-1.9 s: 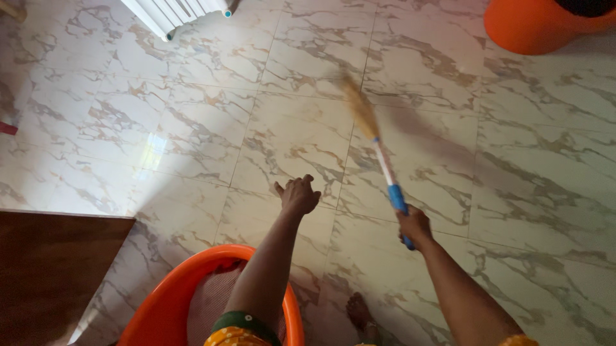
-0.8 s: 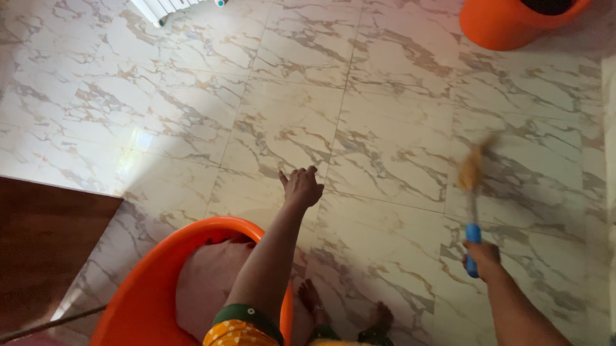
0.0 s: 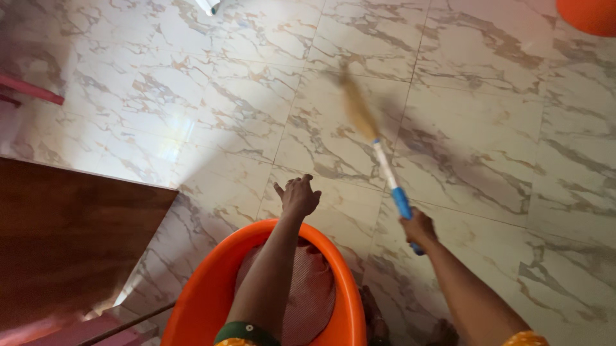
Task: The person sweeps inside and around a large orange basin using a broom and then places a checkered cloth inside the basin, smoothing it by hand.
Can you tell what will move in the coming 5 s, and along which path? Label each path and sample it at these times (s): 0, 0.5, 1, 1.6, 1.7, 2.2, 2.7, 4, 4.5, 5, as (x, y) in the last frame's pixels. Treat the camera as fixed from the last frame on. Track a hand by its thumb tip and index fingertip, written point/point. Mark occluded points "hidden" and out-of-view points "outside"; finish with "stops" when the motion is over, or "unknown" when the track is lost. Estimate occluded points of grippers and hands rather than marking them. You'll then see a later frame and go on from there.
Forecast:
grass broom with blue and silver handle: (380, 153) (440, 177) (422, 134) (549, 157) (489, 155) (527, 134) (609, 177) (578, 135) (602, 80) (483, 83)
left hand: (319, 193)/(310, 178) (321, 188)/(311, 172) (372, 167)/(362, 150) (392, 168)/(383, 152) (395, 166)/(385, 150) (425, 151)/(418, 132) (426, 143)/(421, 125) (491, 125)/(483, 108) (506, 114)/(497, 97) (460, 119)/(449, 105)
right hand: (401, 218)/(405, 217) (434, 223)/(440, 227) (463, 211)/(466, 201) (529, 206)/(534, 212) (488, 206)/(491, 210) (524, 210)/(531, 210) (581, 215)/(584, 227) (569, 195)/(573, 196) (610, 160)/outside (518, 129)/(515, 133)

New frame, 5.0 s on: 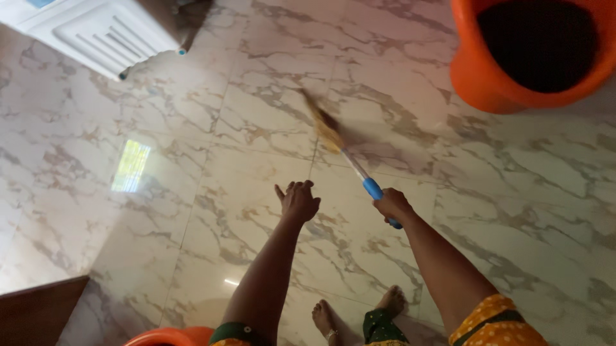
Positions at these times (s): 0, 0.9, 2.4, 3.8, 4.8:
grass broom with blue and silver handle: (349, 158) (298, 182) (514, 201) (578, 157) outside
left hand: (318, 201)/(310, 185) (283, 209)/(275, 194) (436, 198)/(433, 177) (481, 115)/(480, 99) (502, 88)/(495, 74)
right hand: (380, 204)/(382, 205) (335, 237)/(338, 235) (521, 272)/(525, 270) (533, 175)/(527, 184) outside/(613, 117)

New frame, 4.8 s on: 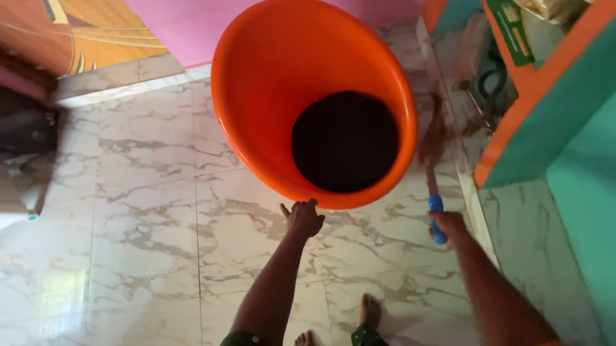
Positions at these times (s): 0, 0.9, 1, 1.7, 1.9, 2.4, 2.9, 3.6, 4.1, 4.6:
grass broom with blue and silver handle: (430, 173) (281, 125) (280, 140) (261, 146) (319, 147) (318, 163) (271, 159) (271, 164) (184, 270) (287, 240)
left hand: (321, 218)/(314, 202) (305, 183)/(280, 157) (290, 189)/(264, 163) (237, 229)/(215, 203) (232, 245)/(211, 218) (254, 246)/(236, 218) (245, 247)/(224, 222) (238, 263)/(218, 239) (202, 273)/(184, 248) (229, 284)/(216, 256)
right hand: (426, 208)/(429, 214) (342, 226)/(353, 222) (340, 232)/(353, 226) (307, 241)/(321, 241) (339, 228)/(347, 235) (344, 235)/(353, 243) (309, 230)/(314, 242) (311, 266)/(318, 268) (271, 336)/(273, 312) (338, 326)/(345, 318)

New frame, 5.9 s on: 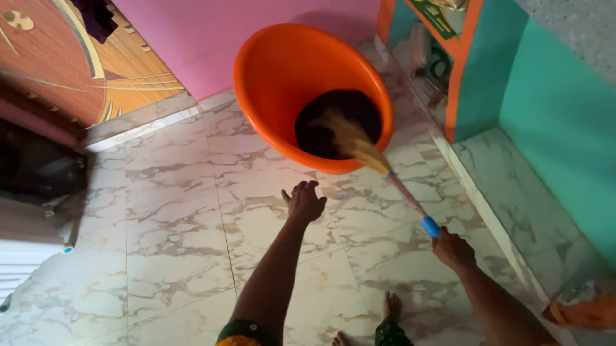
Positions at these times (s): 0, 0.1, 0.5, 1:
grass broom with blue and silver handle: (398, 184) (412, 167) (403, 110) (277, 116)
left hand: (323, 200)/(314, 185) (322, 197)/(313, 183) (347, 175)/(337, 158) (325, 151)/(321, 121)
right hand: (432, 237)/(443, 231) (436, 226)/(448, 223) (426, 176)/(428, 172) (383, 142)/(371, 119)

